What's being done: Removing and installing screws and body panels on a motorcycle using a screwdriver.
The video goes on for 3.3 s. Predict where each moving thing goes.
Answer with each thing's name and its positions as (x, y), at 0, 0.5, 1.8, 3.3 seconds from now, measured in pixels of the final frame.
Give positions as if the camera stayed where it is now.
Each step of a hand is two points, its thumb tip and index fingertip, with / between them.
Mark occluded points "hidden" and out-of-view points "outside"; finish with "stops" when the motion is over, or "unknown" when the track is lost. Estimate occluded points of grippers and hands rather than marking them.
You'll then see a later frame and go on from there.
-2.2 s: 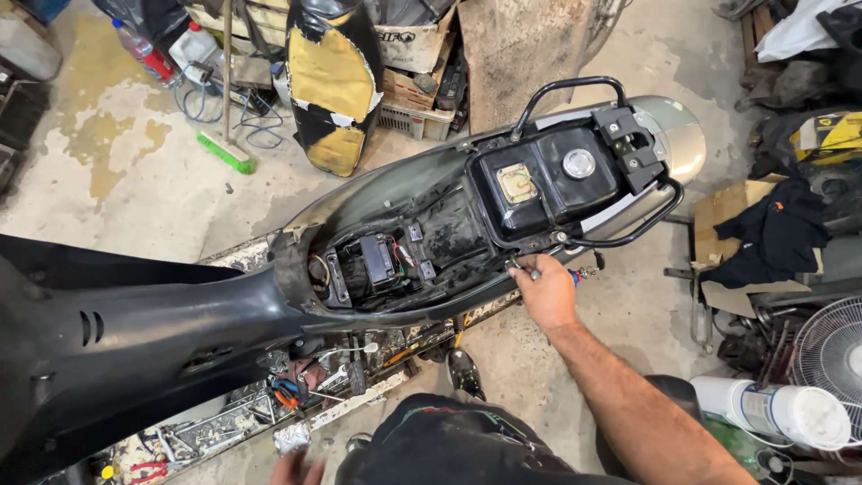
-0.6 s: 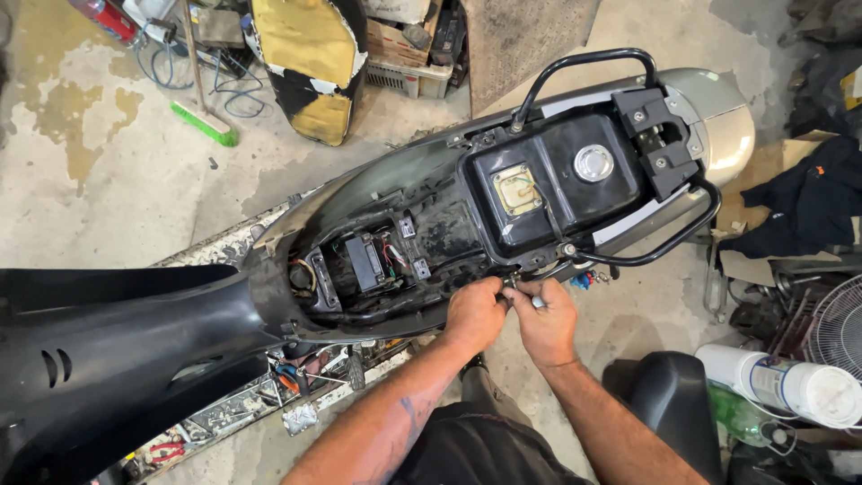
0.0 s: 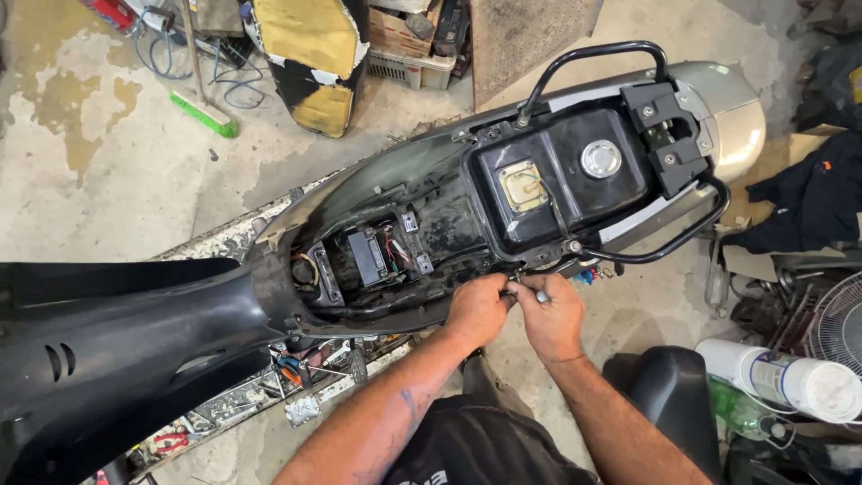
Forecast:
orange and black screwdriver: (541, 296) (543, 297) (560, 373) (557, 368)
left hand: (514, 298)/(511, 291) (515, 297)/(511, 290) (537, 323)/(545, 316) (547, 308)/(540, 303)
right hand: (511, 284)/(522, 278) (515, 283)/(525, 277) (566, 418)/(577, 392) (586, 410)/(575, 393)

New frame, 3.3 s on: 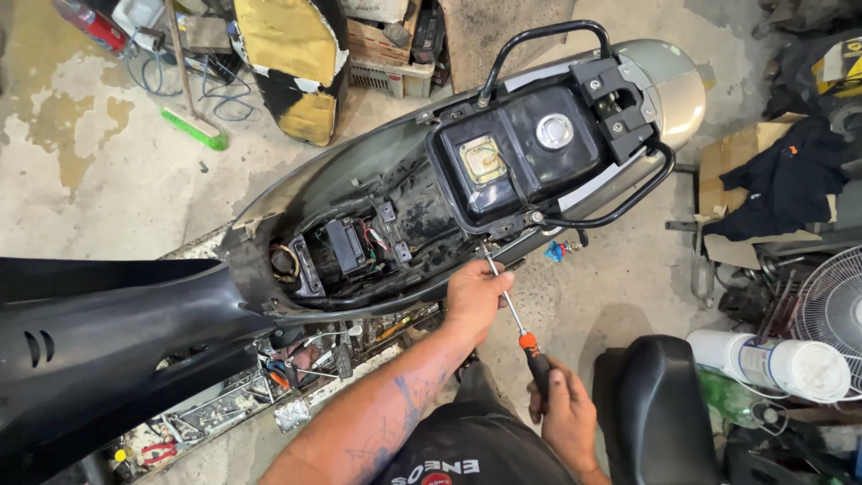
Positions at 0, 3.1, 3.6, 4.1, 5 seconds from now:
orange and black screwdriver: (525, 335) hidden hidden (528, 311) (526, 340)

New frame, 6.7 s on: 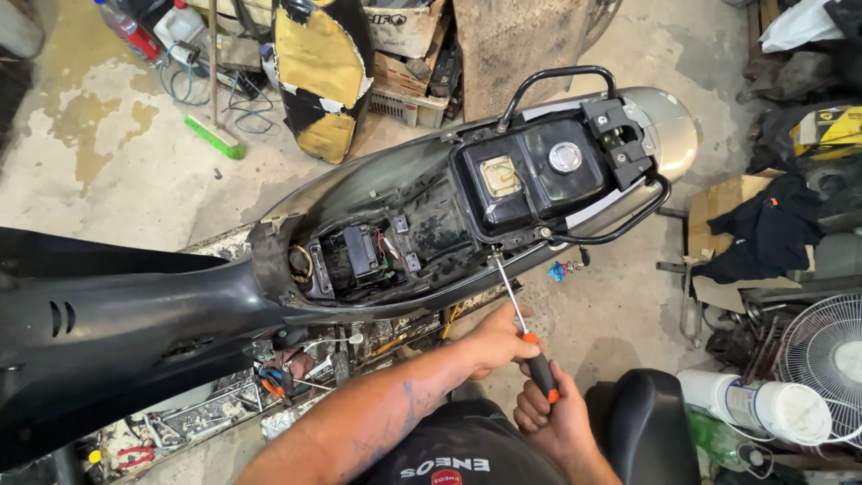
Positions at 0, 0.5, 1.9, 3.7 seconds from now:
orange and black screwdriver: (528, 335) (520, 333) (518, 328) (586, 374)
left hand: (536, 350)/(533, 315) (538, 338)/(525, 313) (490, 260)/(488, 257) (381, 372)/(369, 351)
right hand: (551, 362)/(526, 372) (541, 361)/(519, 363) (528, 339)/(516, 354) (593, 385)/(593, 382)

